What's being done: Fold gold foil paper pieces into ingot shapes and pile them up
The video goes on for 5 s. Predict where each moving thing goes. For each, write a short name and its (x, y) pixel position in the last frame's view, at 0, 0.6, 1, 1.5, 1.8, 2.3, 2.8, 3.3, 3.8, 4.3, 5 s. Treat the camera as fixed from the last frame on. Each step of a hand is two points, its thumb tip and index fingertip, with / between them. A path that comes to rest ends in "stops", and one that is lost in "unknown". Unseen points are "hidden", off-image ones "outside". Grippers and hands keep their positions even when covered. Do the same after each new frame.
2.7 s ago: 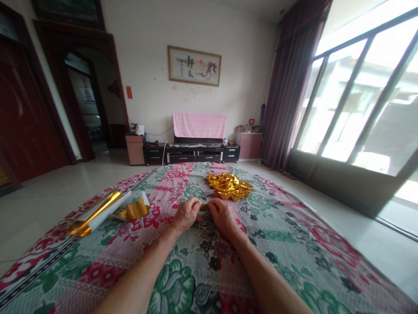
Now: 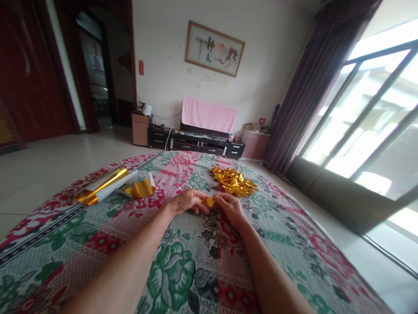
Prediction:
small folded gold foil ingot: (210, 202) (210, 202) (208, 191) (211, 193) (211, 193) (209, 194) (211, 195) (211, 195) (212, 195) (211, 195) (208, 195)
left hand: (202, 205)/(212, 201) (208, 201)/(210, 200) (205, 191)/(207, 190) (208, 196)/(210, 194) (209, 196)/(210, 193) (205, 198)/(208, 192) (206, 195)/(210, 194) (206, 195)/(211, 194) (207, 195)/(210, 192) (208, 196)/(211, 191) (203, 196)/(209, 192)

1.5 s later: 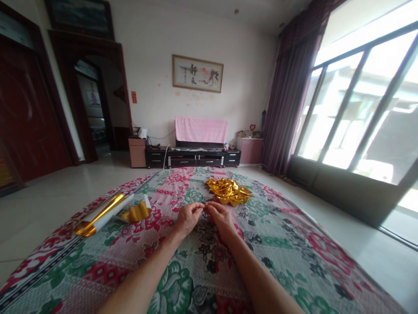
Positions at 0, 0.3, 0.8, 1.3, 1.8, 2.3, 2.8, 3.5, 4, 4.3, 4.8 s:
right hand: (209, 206)/(206, 204) (208, 207)/(206, 205) (206, 210)/(204, 205) (207, 214)/(203, 209) (208, 212)/(204, 205) (209, 211)/(203, 208) (208, 211)/(203, 206) (206, 212)/(201, 209) (205, 208)/(201, 205) stops

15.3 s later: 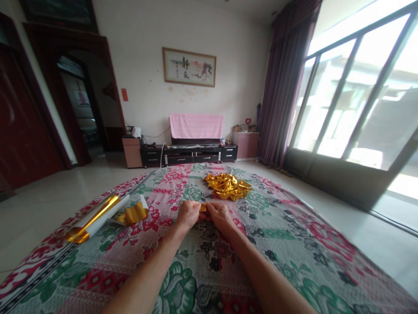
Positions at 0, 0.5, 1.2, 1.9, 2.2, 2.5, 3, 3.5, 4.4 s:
small folded gold foil ingot: (203, 208) (203, 209) (200, 203) (200, 204) (204, 200) (218, 199) (230, 197) (248, 198) (249, 194)
left hand: (200, 204)/(204, 210) (200, 205)/(204, 210) (194, 197)/(197, 204) (196, 198)/(199, 205) (192, 195)/(195, 200) (196, 203)/(198, 204) (196, 204)/(198, 205) (196, 204)/(198, 205) (238, 210)/(242, 207)
right hand: (207, 204)/(204, 214) (207, 205)/(204, 214) (210, 205)/(207, 198) (209, 207)/(203, 203) (212, 203)/(207, 202) (227, 202)/(221, 202) (240, 196)/(235, 195) (256, 198)/(251, 198) (256, 198)/(251, 196)

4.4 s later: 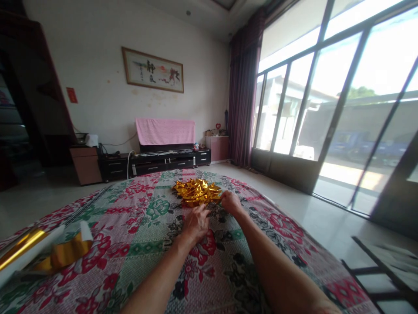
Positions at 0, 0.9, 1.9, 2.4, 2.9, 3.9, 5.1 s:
curled gold foil sheet: (67, 252) (67, 252) (67, 252) (67, 252) (67, 252) (130, 218) (135, 211)
left hand: (207, 216)/(211, 212) (208, 218)/(211, 213) (208, 217)/(210, 214) (170, 229)/(173, 231) (65, 224)/(73, 213) (118, 230)/(125, 217) (113, 217)/(117, 207)
right hand: (224, 200)/(220, 198) (224, 198)/(220, 194) (228, 200)/(227, 193) (187, 216)/(182, 218) (102, 241)/(109, 226) (145, 214)/(145, 214) (142, 212)/(143, 211)

